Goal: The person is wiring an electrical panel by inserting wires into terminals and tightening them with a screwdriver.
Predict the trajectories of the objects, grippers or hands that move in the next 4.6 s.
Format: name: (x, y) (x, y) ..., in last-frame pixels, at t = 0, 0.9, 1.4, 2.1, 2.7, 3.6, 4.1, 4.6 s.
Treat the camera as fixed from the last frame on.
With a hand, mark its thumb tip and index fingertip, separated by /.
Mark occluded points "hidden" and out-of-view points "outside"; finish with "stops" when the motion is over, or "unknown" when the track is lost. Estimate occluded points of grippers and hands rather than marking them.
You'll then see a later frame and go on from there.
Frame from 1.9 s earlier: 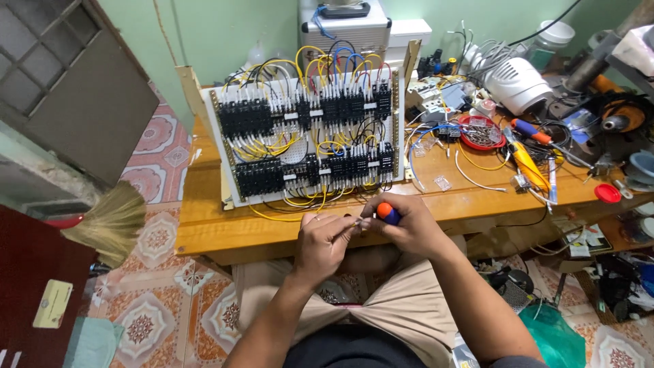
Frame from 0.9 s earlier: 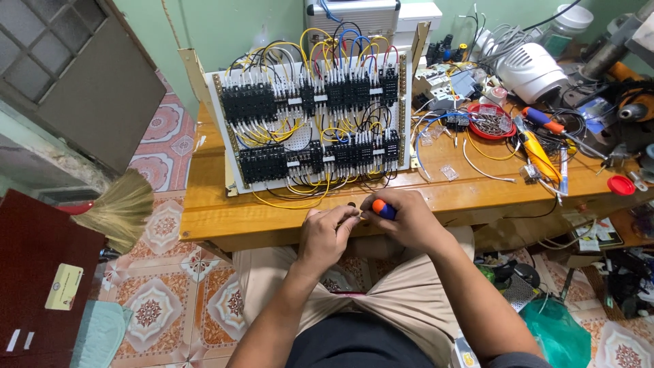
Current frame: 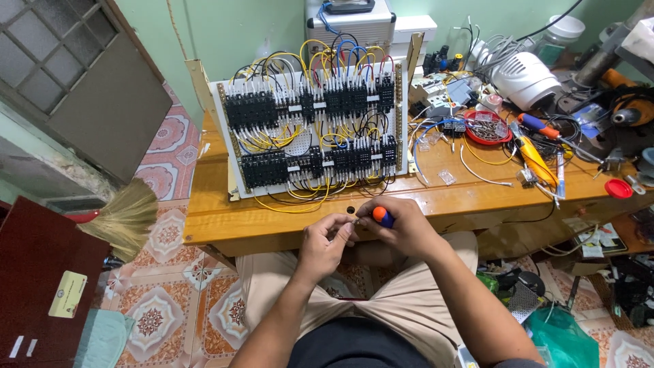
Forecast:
orange and blue screwdriver: (382, 216) (359, 203) (351, 203) (345, 196) (351, 188) (370, 174) (351, 169) (339, 195)
left hand: (351, 223)/(356, 222) (333, 210)/(333, 208) (331, 211)/(331, 207) (327, 209)/(327, 204) (332, 202)/(333, 196) (316, 187)/(314, 189) (320, 186)/(318, 185) (318, 193)/(316, 202)
right hand: (362, 221)/(362, 217) (342, 208)/(342, 203) (341, 210)/(342, 202) (337, 205)/(337, 200) (342, 201)/(340, 192) (352, 190)/(358, 173) (346, 177)/(342, 169) (335, 201)/(333, 194)

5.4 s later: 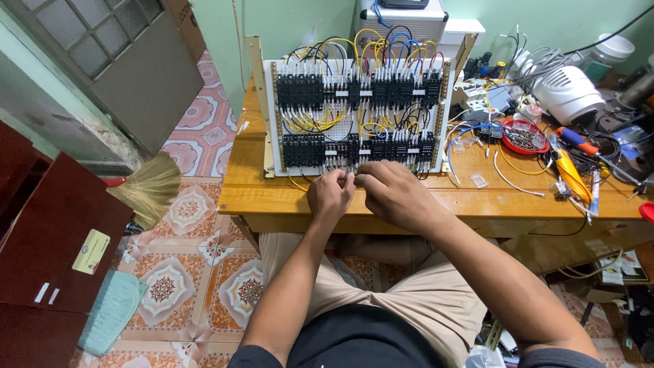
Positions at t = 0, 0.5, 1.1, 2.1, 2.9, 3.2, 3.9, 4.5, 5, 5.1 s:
orange and blue screwdriver: (366, 179) (366, 179) (360, 180) (364, 180) (359, 173) (358, 171) (360, 188) (412, 168) stops
left hand: (350, 178)/(348, 184) (351, 177)/(349, 184) (347, 175)/(346, 182) (348, 172)/(348, 179) (343, 178)/(345, 180) (342, 180)/(344, 181) (347, 189)/(347, 183) (334, 173)/(328, 166) (335, 170)/(331, 166) (338, 172)/(337, 165)
right hand: (363, 187)/(360, 183) (362, 189)/(366, 188) (358, 192)/(355, 188) (361, 191)/(357, 185) (358, 191)/(355, 177) (356, 189)/(355, 176) (352, 198)/(358, 182) (433, 164)/(425, 162) stops

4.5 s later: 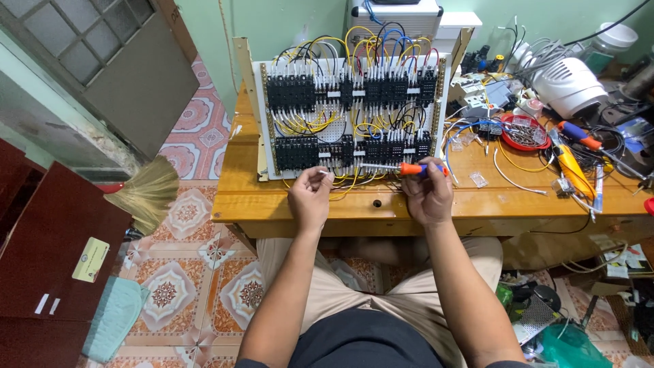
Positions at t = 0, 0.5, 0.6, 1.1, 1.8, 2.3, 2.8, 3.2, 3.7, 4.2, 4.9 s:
orange and blue screwdriver: (411, 169) (409, 169) (408, 170) (407, 170) (406, 170) (405, 170) (404, 171) (399, 166) (359, 175) (355, 175) (345, 174)
left hand: (330, 176)/(324, 169) (332, 173)/(328, 168) (335, 174)/(333, 167) (337, 173)/(333, 173) stops
right hand: (432, 163)/(423, 162) (428, 163)/(421, 161) (427, 164)/(421, 161) (424, 164)/(419, 162) (424, 164)/(419, 162) (422, 164)/(417, 161) (421, 164)/(416, 162) (400, 165)/(403, 157) (352, 178)/(355, 166) (349, 182)/(351, 165) (337, 187)/(333, 180)

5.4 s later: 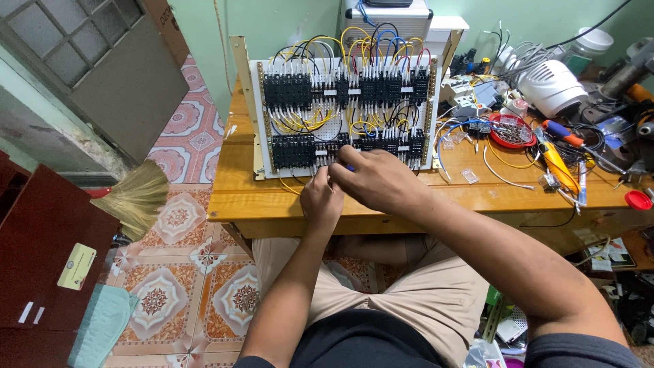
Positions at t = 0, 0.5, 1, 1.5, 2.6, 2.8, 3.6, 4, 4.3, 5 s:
orange and blue screwdriver: (347, 168) (339, 169) (363, 153) (360, 157) (349, 160) (348, 159) (341, 164) (337, 168) (337, 166) (340, 159)
right hand: (343, 177)/(339, 173) (345, 178)/(338, 175) (366, 163)/(368, 164) (363, 167)/(368, 170) (351, 173)/(353, 170) (349, 173)/(351, 170) (339, 181)/(328, 165) (339, 177)/(325, 171) (338, 176)/(325, 166) (338, 169)/(333, 159)

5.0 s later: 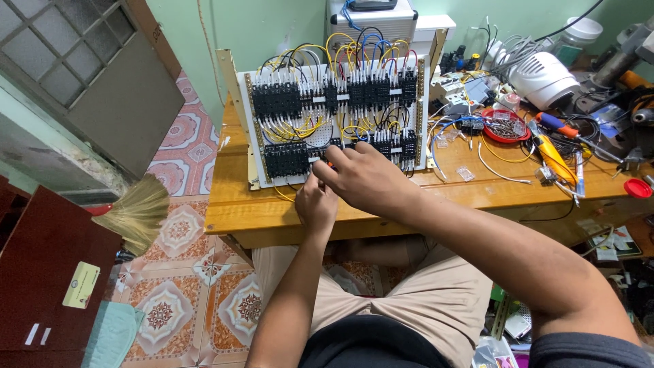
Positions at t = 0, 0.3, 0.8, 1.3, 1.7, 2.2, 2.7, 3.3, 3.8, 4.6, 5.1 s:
orange and blue screwdriver: (331, 166) (331, 170) (333, 168) (345, 178) (384, 204) (370, 219) (373, 219) (370, 223) (391, 220) (469, 178) (512, 155)
right hand: (330, 176)/(324, 166) (328, 181)/(330, 174) (328, 180)/(332, 168) (337, 180)/(341, 170) (358, 182)/(355, 177) (345, 206)/(335, 180) (345, 207)/(335, 182) (343, 202)/(336, 183) (364, 199)/(355, 187) (475, 151)/(478, 148) (494, 161)/(502, 158)

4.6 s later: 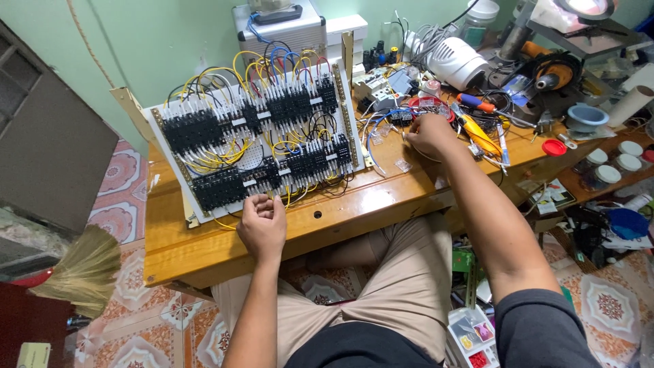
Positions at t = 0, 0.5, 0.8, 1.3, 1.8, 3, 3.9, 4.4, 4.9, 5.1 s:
orange and blue screwdriver: (404, 167) (439, 137) (411, 171) (356, 224) (365, 229) (342, 217) (342, 223) (347, 211) (333, 190) (308, 189)
short white wire: (427, 156) (423, 152) (387, 189) (317, 254) (330, 272) (336, 282) (331, 274) (311, 244) (307, 223) (305, 222)
left hand: (276, 202)/(266, 201) (269, 203)/(261, 202) (282, 198)/(281, 198) (308, 213)/(314, 200) (325, 233)/(325, 228) (320, 228)/(325, 227) (319, 231)/(318, 226) (290, 212)/(290, 213) (283, 198)/(283, 201) (277, 201)/(277, 203)
right hand: (408, 139)/(410, 134) (424, 146)/(432, 141) (384, 175)/(383, 166) (319, 227)/(320, 218) (328, 229)/(325, 220) (316, 219)/(321, 223) (318, 222)/(324, 225) (340, 221)/(322, 201) (321, 199)/(323, 180) (295, 197)/(302, 188)

